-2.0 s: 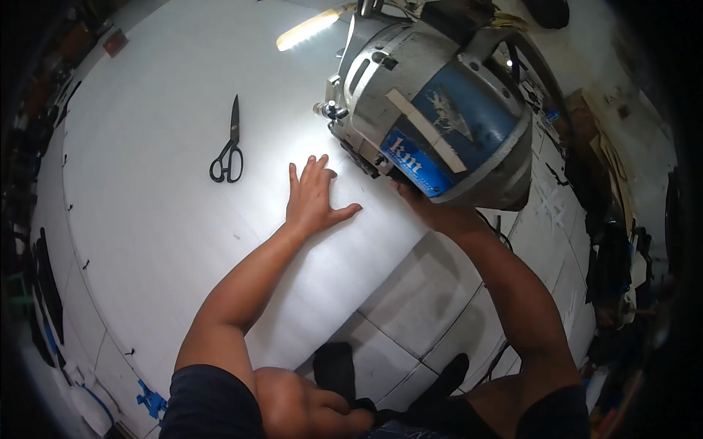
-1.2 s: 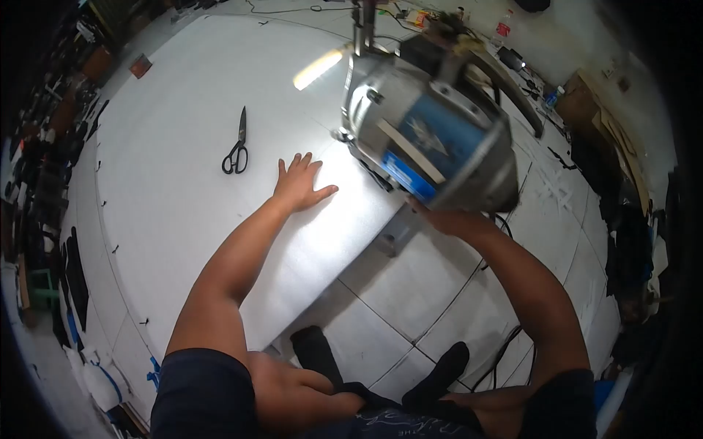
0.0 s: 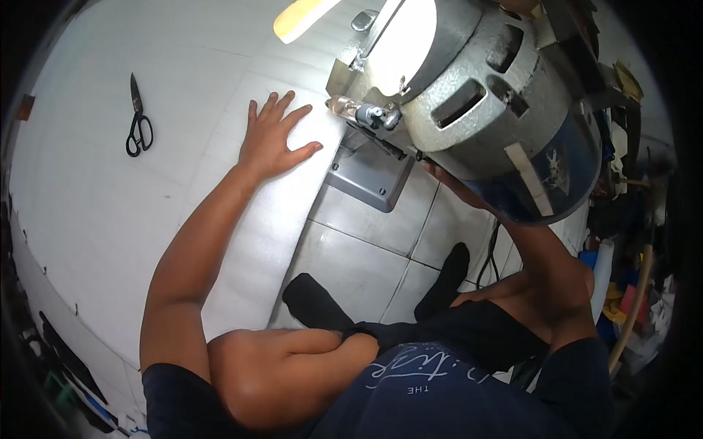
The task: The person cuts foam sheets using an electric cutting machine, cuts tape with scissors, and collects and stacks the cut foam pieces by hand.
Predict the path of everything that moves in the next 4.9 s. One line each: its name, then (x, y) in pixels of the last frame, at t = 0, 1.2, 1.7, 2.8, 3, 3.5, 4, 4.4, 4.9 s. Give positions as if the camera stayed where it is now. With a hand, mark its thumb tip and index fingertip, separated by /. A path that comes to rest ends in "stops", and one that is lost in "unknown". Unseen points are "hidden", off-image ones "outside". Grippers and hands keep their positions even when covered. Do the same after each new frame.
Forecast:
electric cutting machine: (467, 104) hidden hidden hidden (364, 16) outside outside (414, 60) (493, 137)
left hand: (317, 147)/(306, 108) (316, 148)/(298, 100) (254, 127)/(224, 92) (263, 132)/(224, 99) (263, 133)/(224, 99) (261, 132)/(223, 106) (261, 132)/(218, 103) (262, 131)/(225, 110) (261, 128)/(224, 107)

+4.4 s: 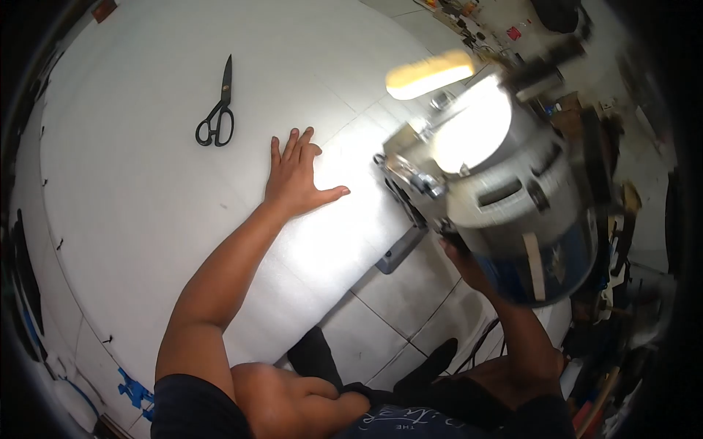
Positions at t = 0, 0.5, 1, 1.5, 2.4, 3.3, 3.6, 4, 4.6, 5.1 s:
electric cutting machine: (494, 192) (523, 271) (509, 277) (508, 266) (500, 254) (483, 208) (479, 185) (468, 160) (441, 120) (427, 116)
left hand: (344, 193)/(316, 153) (343, 189)/(316, 150) (358, 236)/(361, 194) (359, 240)/(361, 196) (361, 242)/(362, 197) (335, 212)/(331, 167) (319, 201)/(294, 155) (319, 201)/(290, 159) (320, 202)/(290, 170) (319, 200)/(289, 168)
right hand: (448, 248)/(453, 230) (484, 300)/(487, 280) (474, 311)/(479, 290) (469, 303)/(476, 279) (461, 288)/(468, 261) (435, 265)/(437, 239) (423, 257)/(424, 232) (405, 245)/(410, 213) (406, 212)/(399, 185) (382, 201)/(385, 171)

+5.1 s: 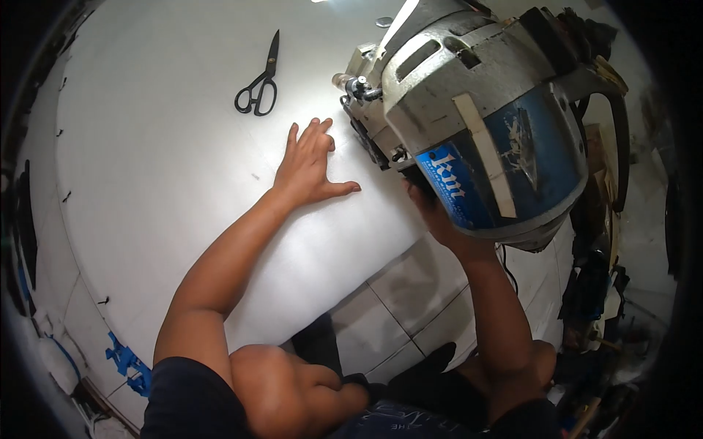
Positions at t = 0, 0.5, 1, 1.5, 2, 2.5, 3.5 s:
electric cutting machine: (472, 121) (506, 200) (529, 291) (529, 278) (524, 271) (532, 270) (538, 246)
black scissors: (266, 77) (266, 77) (266, 77) (243, 86) (105, 170) (96, 215) (95, 220)
left hand: (353, 184)/(329, 148) (193, 104)/(197, 98) (186, 108)/(173, 105) (256, 117)/(222, 105) (120, 183)/(98, 186) (108, 219)/(91, 229) (151, 366)/(143, 360)
right hand: (420, 193)/(426, 165) (452, 255)/(456, 240) (491, 319)/(494, 314) (485, 316)/(491, 306) (496, 306)/(502, 292) (490, 310)/(495, 295) (511, 286)/(514, 276)

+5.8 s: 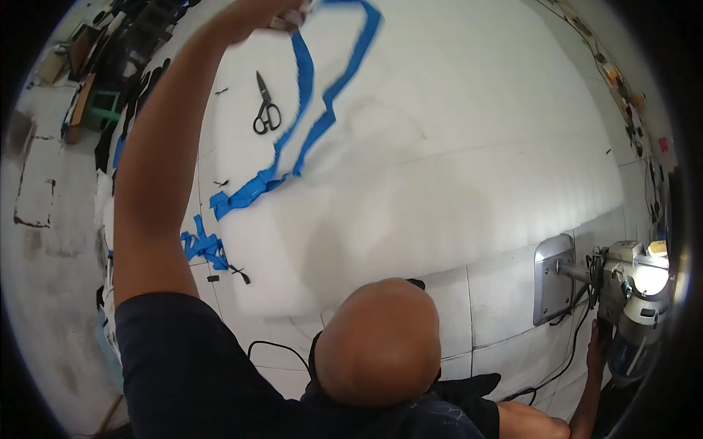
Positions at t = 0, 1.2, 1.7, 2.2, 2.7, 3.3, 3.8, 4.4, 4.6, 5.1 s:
electric cutting machine: (624, 296) (626, 302) (635, 303) (635, 303) (635, 303) (635, 303) (626, 301) (623, 274) (629, 276) (636, 266)
black scissors: (267, 105) (267, 105) (267, 105) (267, 105) (267, 105) (267, 106) (295, 122) stops
long blue tape strip: (313, 115) (208, 97) (418, 120) (367, 134) (380, 16) (429, 64) stops
black power cord: (560, 368) (560, 368) (560, 368) (560, 368) (560, 368) (560, 368) (560, 368) (560, 368) (560, 368) (545, 398)
left hand: (293, 15)/(297, 28) outside (435, 33)/(432, 12) (409, 172)/(422, 152) (231, 78)/(225, 80) (275, 112)/(269, 94) (416, 213)/(398, 192) (510, 396)/(509, 386) (524, 386)/(527, 374) (581, 355)/(585, 335)
right hand: (597, 324)/(602, 316) (590, 328)/(596, 321) (528, 353)/(545, 317) (500, 194)/(487, 200) (552, 24)/(555, 24) (515, 337)/(527, 334) (584, 347)/(599, 337) (602, 312)/(617, 299) (611, 315)/(626, 299) (625, 305)/(642, 302)

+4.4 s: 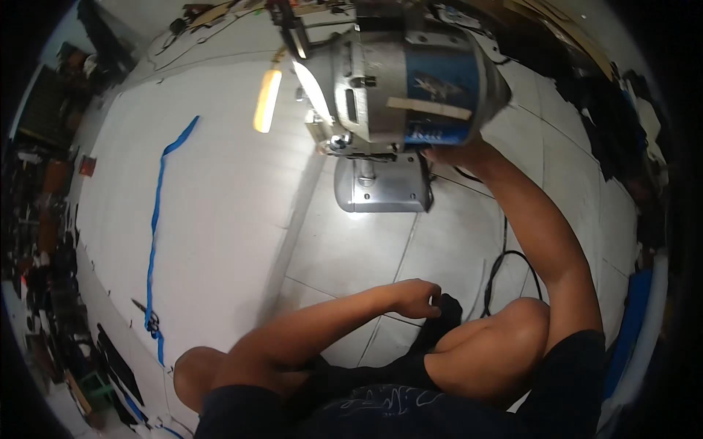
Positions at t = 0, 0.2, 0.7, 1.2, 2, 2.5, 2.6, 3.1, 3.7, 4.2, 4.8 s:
electric cutting machine: (390, 104) (395, 95) (385, 82) (377, 73) (414, 49) (422, 29) (418, 31) (409, 30) (409, 29) (392, 27) (353, 25)
long blue tape strip: (155, 219) (155, 219) (155, 219) (155, 219) (155, 219) (155, 219) (155, 219) (176, 213) (197, 147) (209, 146) (209, 146)
black power cord: (500, 258) (500, 258) (492, 273) (503, 287) (487, 180) stops
left hand: (433, 316)/(429, 306) (458, 283)/(454, 269) (495, 180)/(476, 165) (529, 247)/(529, 240) (342, 207)/(345, 200) (202, 176)/(194, 168) (205, 160)/(196, 150) (211, 133)/(210, 135) (259, 95)/(246, 90) (369, 156)/(367, 164) (473, 257)/(470, 263)
right hand: (424, 149)/(419, 120) (427, 139)/(422, 106) (425, 110)/(427, 79) (440, 107)/(431, 84) (419, 88)/(428, 73) (412, 72)/(425, 56) (411, 68)/(427, 57) (405, 72)/(423, 65) (412, 70)/(419, 57) (403, 56)/(397, 45) (376, 41)/(367, 33)

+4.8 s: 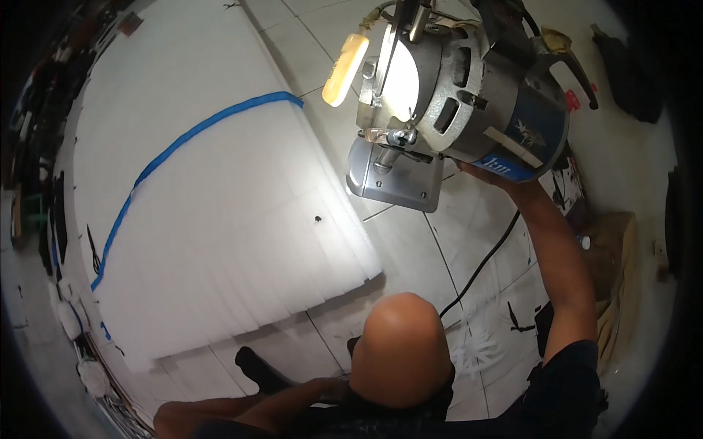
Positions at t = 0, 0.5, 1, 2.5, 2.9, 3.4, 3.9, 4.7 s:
electric cutting machine: (456, 104) (405, 92) (392, 89) (374, 98) (357, 97) (343, 101) (328, 106) (328, 106)
bundle of white foam offcuts: hidden hidden hidden (354, 236) (354, 236) (354, 236) (357, 232) (405, 258)
left hand: (351, 397)/(348, 395) (354, 394)/(353, 389) (358, 259)/(337, 230) (360, 254)/(338, 224) (360, 253)/(339, 224) (362, 253)/(340, 224) (344, 246)/(343, 225) (333, 244)/(323, 224)
right hand: (462, 155)/(462, 132) (423, 121)/(419, 99) (415, 116)/(412, 94) (394, 129)/(389, 104) (381, 127)/(375, 101) unknown

